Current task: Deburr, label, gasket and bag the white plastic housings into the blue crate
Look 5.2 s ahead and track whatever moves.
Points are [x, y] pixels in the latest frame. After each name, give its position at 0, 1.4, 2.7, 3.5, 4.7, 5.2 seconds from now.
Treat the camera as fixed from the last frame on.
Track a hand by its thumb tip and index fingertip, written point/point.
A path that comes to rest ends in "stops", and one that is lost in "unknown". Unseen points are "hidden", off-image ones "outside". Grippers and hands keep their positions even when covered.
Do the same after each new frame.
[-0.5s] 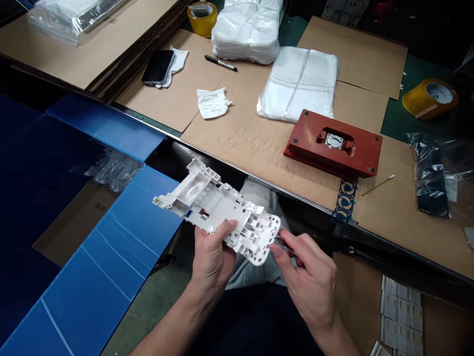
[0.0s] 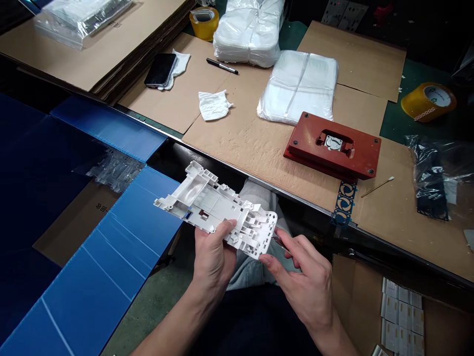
white plastic housing: [218, 212] [251, 251] hidden [265, 278] [280, 280] [294, 285]
deburring knife with pale handle: [285, 247] [329, 230] [328, 211] [300, 225] [420, 324] outside
left hand: [236, 216]/[211, 195] [224, 220]/[259, 215] unknown
right hand: [264, 257]/[274, 230] [317, 233]/[316, 228] [291, 254]/[286, 222] [283, 226]/[281, 230] [409, 303]/[407, 307] [385, 328]/[391, 329]

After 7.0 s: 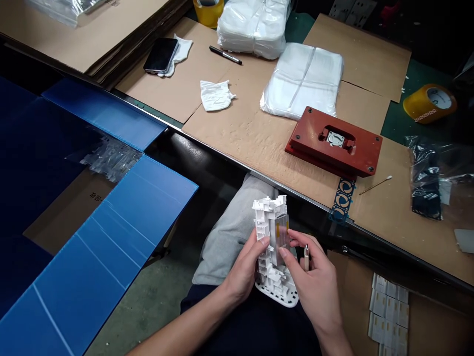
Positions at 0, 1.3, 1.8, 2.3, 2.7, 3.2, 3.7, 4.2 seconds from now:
white plastic housing: [273, 249] [279, 264] [279, 263] [278, 264] [276, 264] [269, 287] [266, 289] [272, 293]
deburring knife with pale handle: [306, 258] [301, 242] [301, 242] [301, 243] [310, 251] [300, 291] [293, 294] [300, 298]
silver plate with two yellow strips: [281, 237] [280, 247] [280, 246] [280, 248] [278, 250] [270, 275] [268, 277] [273, 281]
left hand: [269, 235]/[272, 218] [262, 232]/[285, 235] [262, 232]/[285, 236] [262, 233]/[285, 239] [266, 241]/[269, 228] [281, 307]/[261, 245] [284, 311]/[269, 261] [286, 320]/[272, 265]
right hand: [286, 249]/[288, 234] [292, 249]/[283, 234] [290, 247]/[284, 234] [288, 247]/[284, 234] [286, 252]/[287, 229] [274, 291]/[277, 254] [270, 291]/[273, 260] [274, 300]/[273, 275]

